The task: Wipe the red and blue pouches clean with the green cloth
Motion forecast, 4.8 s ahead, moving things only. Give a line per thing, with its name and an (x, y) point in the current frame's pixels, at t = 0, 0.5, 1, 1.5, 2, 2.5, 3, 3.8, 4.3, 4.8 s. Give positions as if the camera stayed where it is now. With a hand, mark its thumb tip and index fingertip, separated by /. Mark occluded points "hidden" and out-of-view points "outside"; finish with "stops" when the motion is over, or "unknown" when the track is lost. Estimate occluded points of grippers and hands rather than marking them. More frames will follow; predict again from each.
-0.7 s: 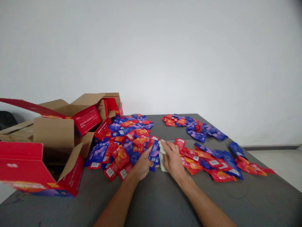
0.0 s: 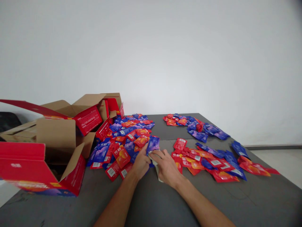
pale green cloth: (158, 170) (164, 161) (164, 162) (158, 167) (165, 158) (161, 167) (182, 172) (169, 173) (159, 172) (165, 161)
blue pouch: (153, 147) (155, 156) (151, 152) (156, 147) (157, 154) (150, 148) (133, 148) stops
red pouch: hidden hidden hidden hidden hidden hidden hidden (160, 157) (153, 146) (155, 155)
left hand: (154, 161)/(154, 142) (154, 153)/(153, 148) (150, 150)/(148, 148) (153, 158)/(152, 143) (154, 162)/(157, 145) (148, 156)/(153, 143) (144, 157)/(148, 147) (160, 161)/(165, 152) (152, 153)/(149, 143) (154, 155)/(154, 144)
right hand: (161, 166)/(148, 154) (166, 155)/(162, 142) (166, 152)/(164, 141) (160, 164)/(151, 150) (169, 154)/(162, 141) (164, 160)/(155, 148) (179, 154)/(180, 152) (165, 155)/(163, 148) (157, 164)/(151, 153) (166, 154)/(161, 143)

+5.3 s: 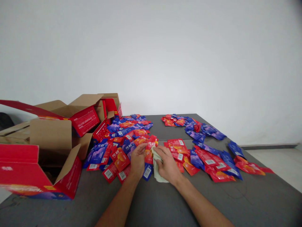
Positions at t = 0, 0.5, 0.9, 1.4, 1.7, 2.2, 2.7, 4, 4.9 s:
pale green cloth: (158, 169) (158, 167) (155, 168) (159, 162) (155, 173) (178, 170) (175, 174) (164, 165) (161, 162)
red pouch: (150, 151) (150, 153) (149, 150) (152, 155) (151, 146) (134, 147) (132, 152) stops
red pouch: hidden hidden hidden hidden hidden (164, 164) (161, 166) (156, 147) (154, 154)
left hand: (148, 153)/(146, 145) (149, 150)/(150, 143) (147, 146)/(151, 146) (152, 150)/(154, 144) (148, 148)/(149, 141) (138, 149)/(139, 142) (160, 165)/(159, 162) (159, 157)/(159, 152) (156, 161)/(157, 145)
right hand: (159, 161)/(153, 149) (159, 155)/(159, 145) (157, 165)/(148, 153) (164, 157)/(155, 145) (156, 169)/(143, 159) (177, 152)/(176, 145) (173, 157)/(173, 154) (162, 149)/(164, 146) (163, 157)/(155, 148)

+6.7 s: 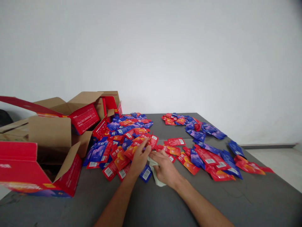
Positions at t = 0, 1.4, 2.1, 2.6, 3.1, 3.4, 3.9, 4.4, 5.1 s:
pale green cloth: (157, 173) (167, 173) (160, 168) (162, 164) (161, 171) (164, 167) (154, 169) (162, 161) (167, 171)
red pouch: (146, 145) (132, 151) (132, 151) (132, 151) (132, 151) (132, 151) (132, 151) (132, 151) hidden
red pouch: (165, 153) (159, 148) (155, 150) (156, 157) (153, 148) (151, 152) (150, 150) (155, 160) (138, 144)
left hand: (150, 146)/(150, 139) (160, 155)/(159, 147) (154, 152)/(153, 142) (156, 157)/(156, 144) (153, 152)/(149, 140) (149, 151)/(146, 141) (147, 145)/(151, 144) (156, 149)/(159, 147) (144, 146)/(144, 139)
right hand: (157, 167)/(146, 155) (165, 154)/(166, 151) (161, 162)/(152, 154) (162, 156)/(154, 149) (162, 168)/(151, 163) (164, 156)/(158, 149) (153, 161)/(148, 154) (162, 152)/(157, 145) (163, 155)/(161, 146)

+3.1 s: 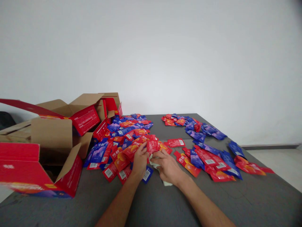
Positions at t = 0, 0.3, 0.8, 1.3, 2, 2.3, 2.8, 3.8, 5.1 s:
pale green cloth: (160, 172) (163, 167) (154, 169) (161, 161) (166, 172) (168, 174) (165, 176) (165, 159) (158, 167)
red pouch: (153, 148) (150, 152) (149, 151) (154, 161) (137, 145) (131, 147) (129, 150) stops
red pouch: (165, 148) (165, 148) (165, 148) (165, 148) (165, 148) (165, 148) (154, 152) (157, 158) (150, 152)
left hand: (152, 152)/(148, 141) (149, 152)/(146, 142) (147, 146)/(151, 145) (155, 150)/(159, 148) (144, 147)/(144, 140) (134, 149)/(137, 143) (156, 158)/(157, 151) (161, 165)/(163, 148) (151, 149)/(153, 145)
right hand: (161, 168)/(150, 164) (163, 157)/(157, 150) (152, 162)/(147, 155) (162, 153)/(156, 145) (163, 156)/(160, 147) (163, 158)/(163, 151) (161, 159)/(162, 159) (166, 151)/(162, 142) (156, 158)/(153, 150)

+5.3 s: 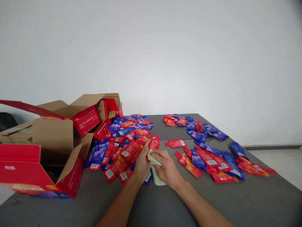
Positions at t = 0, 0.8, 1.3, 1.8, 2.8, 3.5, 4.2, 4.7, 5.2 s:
pale green cloth: (156, 168) (158, 172) (160, 172) (164, 171) (181, 173) (160, 166) (157, 153) (163, 155) (157, 163)
red pouch: (153, 147) (152, 147) (135, 142) (132, 145) (132, 145) (132, 145) hidden hidden hidden
red pouch: (176, 144) (176, 144) (176, 144) (176, 144) (179, 144) (155, 146) (155, 155) (156, 158) (151, 147)
left hand: (149, 146)/(152, 143) (153, 150)/(156, 146) (141, 148)/(142, 140) (148, 154)/(150, 151) (174, 150)/(177, 147) (157, 157)/(156, 148) (157, 163)/(159, 146) (158, 165)/(161, 149) (150, 149)/(148, 143)
right hand: (155, 163)/(148, 156) (156, 164)/(150, 159) (157, 163)/(152, 155) (163, 158)/(160, 151) (181, 156)/(180, 150) (159, 158)/(155, 150) (160, 160)/(150, 152) (166, 154)/(158, 145) (161, 163)/(149, 158)

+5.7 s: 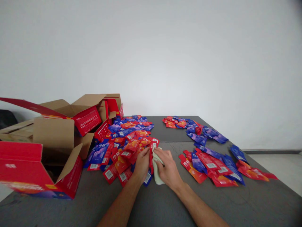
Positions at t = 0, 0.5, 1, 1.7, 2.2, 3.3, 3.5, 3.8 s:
pale green cloth: (157, 167) (157, 169) (157, 177) (185, 173) (181, 173) (167, 170) (167, 166) (159, 171)
red pouch: (152, 154) (151, 163) (151, 152) (145, 150) (139, 153) hidden hidden hidden
red pouch: (193, 170) (193, 170) (193, 170) hidden hidden (156, 155) (154, 152) (152, 155)
red pouch: (188, 155) (188, 155) (188, 155) hidden hidden hidden (184, 157) (180, 151)
left hand: (153, 151)/(153, 149) (150, 147)/(155, 148) (151, 150)/(151, 144) (157, 160)/(158, 153) (160, 167)/(165, 161) (158, 153)/(157, 154) (147, 147)/(147, 148) (149, 145)/(151, 148)
right hand: (157, 160)/(153, 150) (159, 161)/(151, 153) (156, 170)/(145, 165) (183, 155)/(183, 152) (180, 155)/(180, 153) (168, 153)/(168, 147) (168, 152)/(169, 145) (158, 159)/(156, 151)

